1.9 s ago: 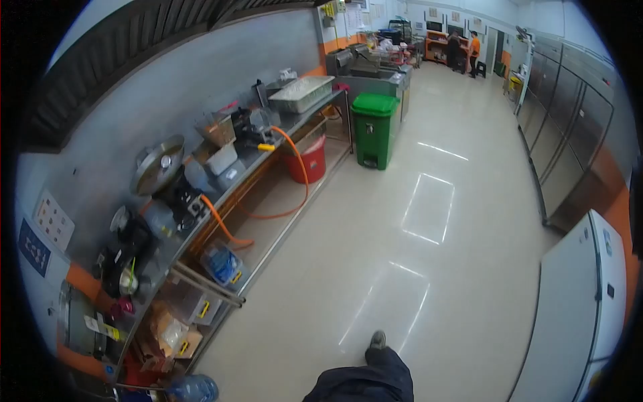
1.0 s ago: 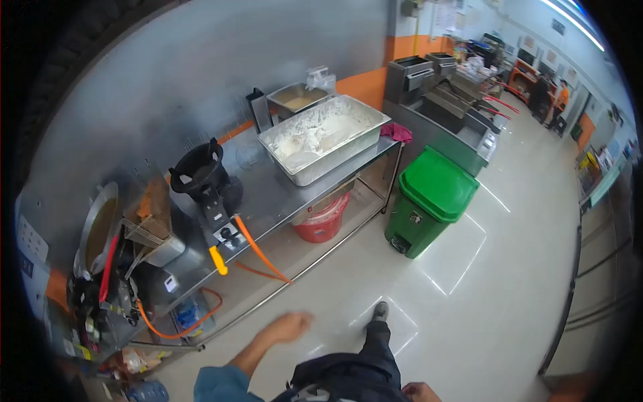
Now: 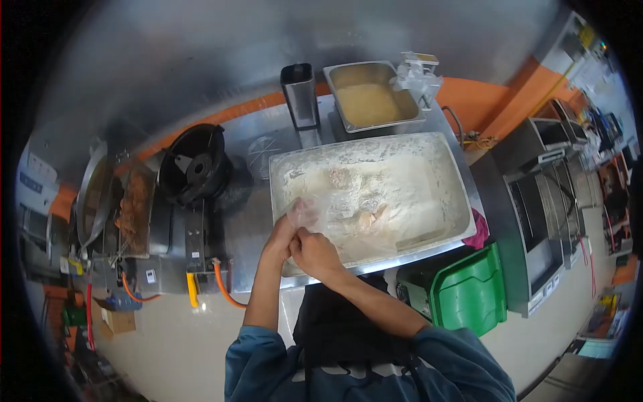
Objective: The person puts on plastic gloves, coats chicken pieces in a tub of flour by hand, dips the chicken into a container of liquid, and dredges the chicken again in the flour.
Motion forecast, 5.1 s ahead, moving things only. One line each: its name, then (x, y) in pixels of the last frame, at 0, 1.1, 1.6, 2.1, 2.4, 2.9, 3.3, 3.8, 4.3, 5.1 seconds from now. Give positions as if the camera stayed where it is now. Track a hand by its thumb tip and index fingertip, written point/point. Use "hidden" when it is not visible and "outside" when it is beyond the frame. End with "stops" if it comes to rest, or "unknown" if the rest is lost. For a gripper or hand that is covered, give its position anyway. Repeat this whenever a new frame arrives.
left hand: (298, 200)/(314, 208) (306, 198)/(320, 197) (298, 209)/(312, 207) (312, 208)/(327, 205) (315, 205)/(330, 204) (322, 210)/(335, 209) (382, 212)/(387, 220) (331, 194)/(326, 192) (326, 167)/(335, 170) (331, 209)/(326, 198)
right hand: (296, 241)/(304, 242) (369, 252)/(370, 249) (353, 257)/(354, 253) (365, 240)/(367, 239) (377, 222)/(379, 220) (375, 211)/(398, 187) (374, 190)/(395, 169) (420, 171)/(415, 168) (370, 169)/(365, 166) (390, 179)/(376, 183)

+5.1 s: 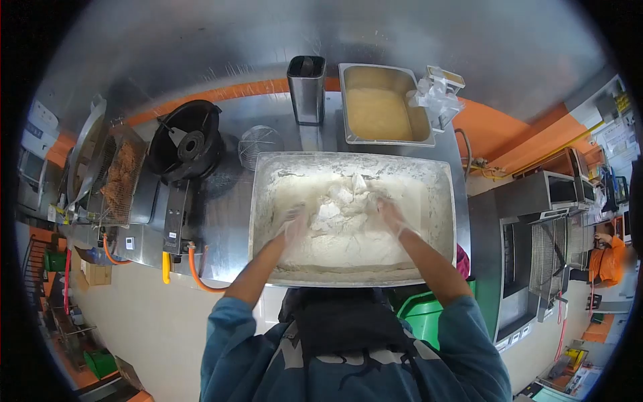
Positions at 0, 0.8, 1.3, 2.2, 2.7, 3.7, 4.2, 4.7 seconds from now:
left hand: (312, 219)/(310, 206) (315, 228)/(315, 218) (297, 212)/(302, 210) (321, 241)/(322, 236) (300, 262)/(294, 261) (315, 191)/(318, 195) (304, 191)/(304, 188) (308, 189)/(299, 179)
right hand: (381, 200)/(366, 202) (356, 227)/(356, 214) (365, 213)/(362, 208) (344, 246)/(338, 238) (390, 257)/(391, 252) (356, 188)/(351, 182) (366, 199)/(361, 188) (379, 196)/(386, 185)

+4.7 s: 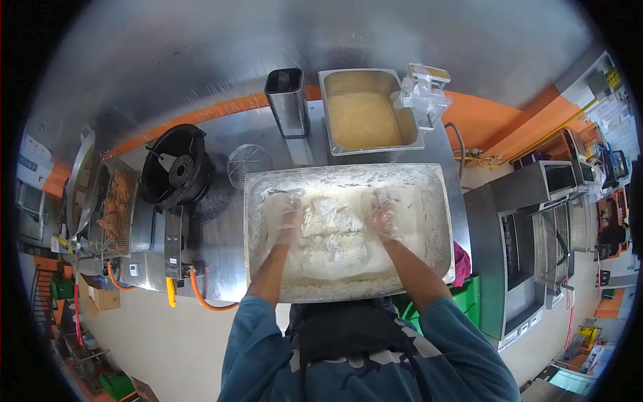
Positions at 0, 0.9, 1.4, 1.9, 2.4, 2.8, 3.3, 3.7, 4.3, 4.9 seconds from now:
left hand: (299, 204)/(289, 195) (311, 227)/(318, 228) (315, 234)/(320, 230) (315, 244)/(319, 242) (310, 236)/(310, 232) (314, 229)/(314, 224) (310, 223)/(316, 225) (323, 233)/(332, 236) (326, 245)/(326, 242) (331, 263)/(332, 262)
right hand: (371, 204)/(378, 192) (352, 221)/(345, 213) (354, 222)/(350, 216) (358, 237)/(354, 231) (374, 230)/(370, 221) (364, 233)/(355, 221) (361, 228)/(357, 213) (353, 230)/(347, 223) (362, 242)/(362, 230) (353, 259)/(346, 248)

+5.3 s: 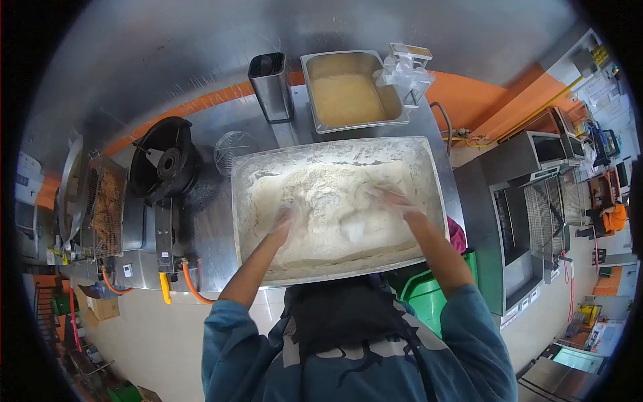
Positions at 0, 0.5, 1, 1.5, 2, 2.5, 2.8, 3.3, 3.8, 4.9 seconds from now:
raw chicken piece: hidden hidden hidden (384, 193) (374, 191) (401, 168) (361, 121) (332, 100) (335, 108) (290, 121)
left hand: (305, 210)/(306, 209) (297, 229)/(299, 224) (267, 248)/(267, 243) (269, 253)/(268, 248) (270, 251)/(267, 247) (269, 254)/(266, 250) (267, 254)/(262, 236) (268, 255)/(264, 243) (266, 251)/(263, 237) (259, 247)/(253, 232)
right hand: (366, 195)/(364, 187) (381, 207)/(379, 203) (395, 215)/(396, 211) (381, 201)/(381, 196) (377, 176)/(381, 170) (412, 152)/(412, 148) (385, 102)/(386, 97) (344, 101)/(347, 101) (346, 114)/(347, 110) (304, 117)/(318, 109)

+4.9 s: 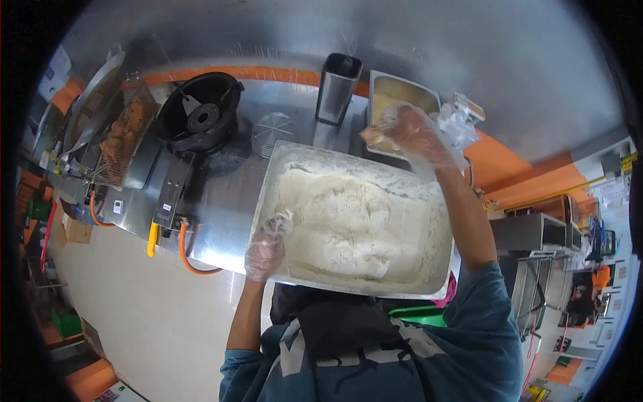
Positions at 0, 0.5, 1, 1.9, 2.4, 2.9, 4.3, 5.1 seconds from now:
raw chicken piece: (375, 136) (302, 248) stops
raw chicken piece: hidden hidden (370, 229) (377, 227) (384, 240) (411, 214) (392, 128) (396, 145)
right hand: (379, 135)/(392, 132) (354, 235)/(365, 226) (367, 234)/(374, 227) (383, 231)/(386, 226) (379, 238)/(386, 235) (409, 221)/(413, 212) (408, 125)/(410, 122) (405, 141)/(408, 140)

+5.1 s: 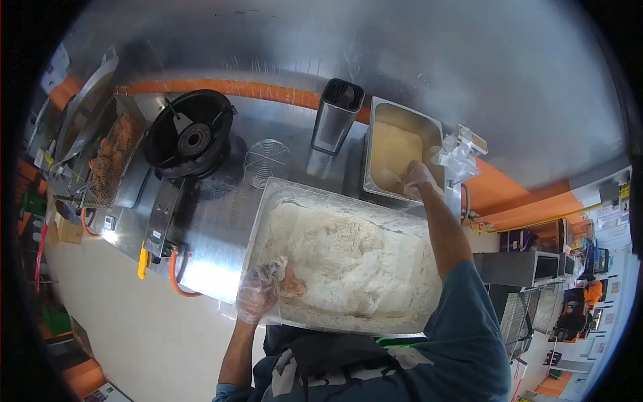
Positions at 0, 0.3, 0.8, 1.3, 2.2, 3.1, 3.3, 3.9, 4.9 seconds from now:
raw chicken piece: (394, 181) (397, 173) (401, 174) (313, 239) (294, 257) stops
raw chicken piece: (367, 304) (367, 304) (367, 304) (367, 304) (369, 303) (397, 279) (387, 276) (396, 274) (421, 207)
right hand: (403, 176)/(407, 175) (410, 160)/(414, 157) (413, 155)/(418, 148) (330, 228)/(340, 216) (372, 296)/(383, 294) (398, 296)/(396, 289) (410, 295)/(410, 286) (409, 277)/(413, 271) (437, 212)/(439, 209)

